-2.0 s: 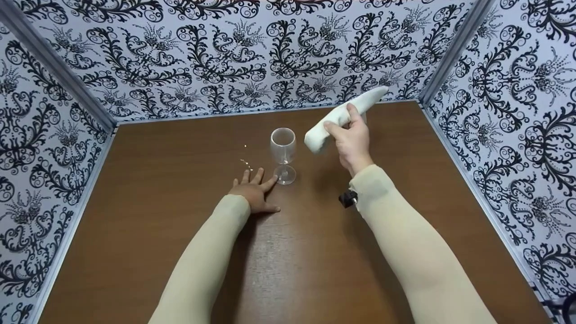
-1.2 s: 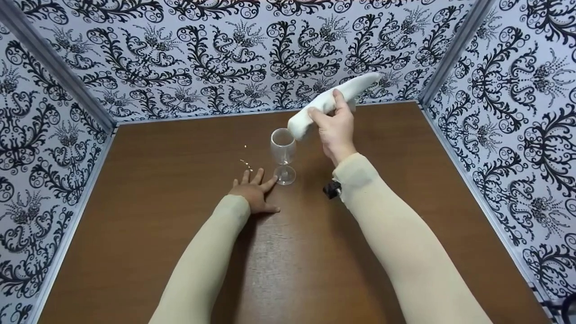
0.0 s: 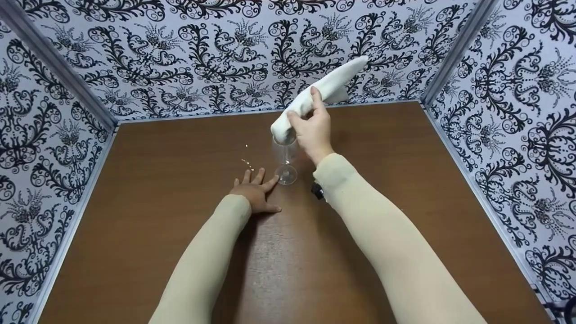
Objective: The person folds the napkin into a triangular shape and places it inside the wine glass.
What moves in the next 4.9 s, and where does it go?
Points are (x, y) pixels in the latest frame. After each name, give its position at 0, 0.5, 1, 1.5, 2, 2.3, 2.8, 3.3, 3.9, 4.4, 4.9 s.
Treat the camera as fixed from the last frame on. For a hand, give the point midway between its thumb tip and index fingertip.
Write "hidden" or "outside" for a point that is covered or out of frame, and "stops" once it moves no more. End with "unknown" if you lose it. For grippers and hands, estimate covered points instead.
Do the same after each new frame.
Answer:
white folded napkin: (314, 96) (314, 96) (311, 99) (312, 101) (311, 104) (310, 103) (307, 100) (307, 100) (305, 105) (304, 107) (297, 113)
right hand: (302, 102) (298, 103) (294, 111) (291, 116) (292, 116) (289, 119) (283, 123) (282, 125) (286, 123) (285, 129) (293, 120)

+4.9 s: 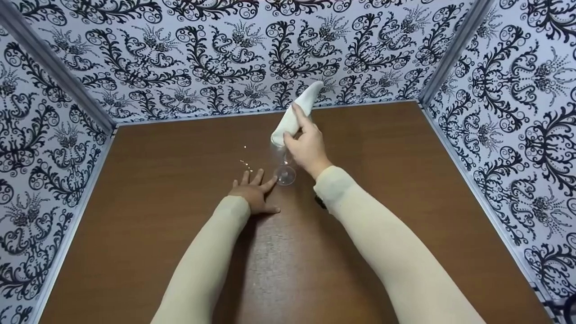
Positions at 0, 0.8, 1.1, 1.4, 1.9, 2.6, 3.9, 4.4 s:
right hand: (291, 120) (288, 119) (286, 122) (280, 131) stops

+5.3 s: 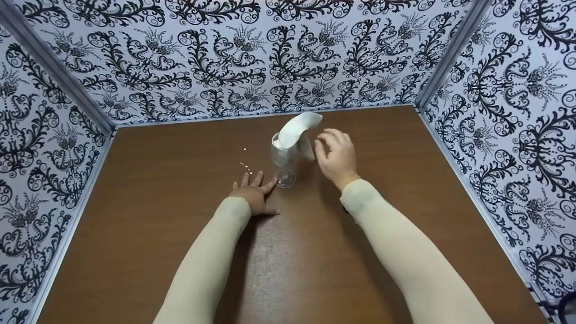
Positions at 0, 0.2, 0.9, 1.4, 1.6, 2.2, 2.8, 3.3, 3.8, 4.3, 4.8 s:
white folded napkin: (293, 131) (293, 131) (293, 131) (293, 131) (294, 132) (305, 127) (306, 127) (307, 126) (306, 120) (304, 116) (293, 120)
right hand: (317, 141) (313, 151) (302, 157) (304, 157) (304, 158) (301, 155) (304, 157) (304, 157) (305, 159) stops

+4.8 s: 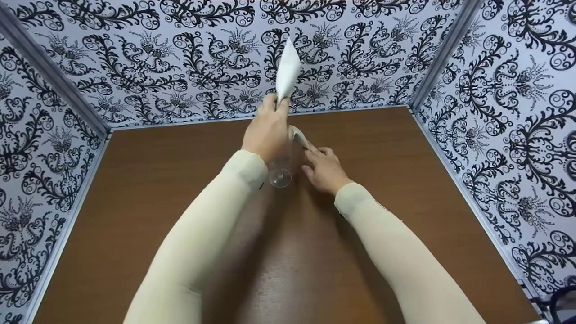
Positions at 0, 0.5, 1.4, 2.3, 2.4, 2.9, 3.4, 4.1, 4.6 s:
white folded napkin: (288, 121) (275, 130) (274, 138) (279, 140) stops
left hand: (289, 113) (270, 109) (241, 129) (247, 153) (248, 155) (253, 160) (257, 162) stops

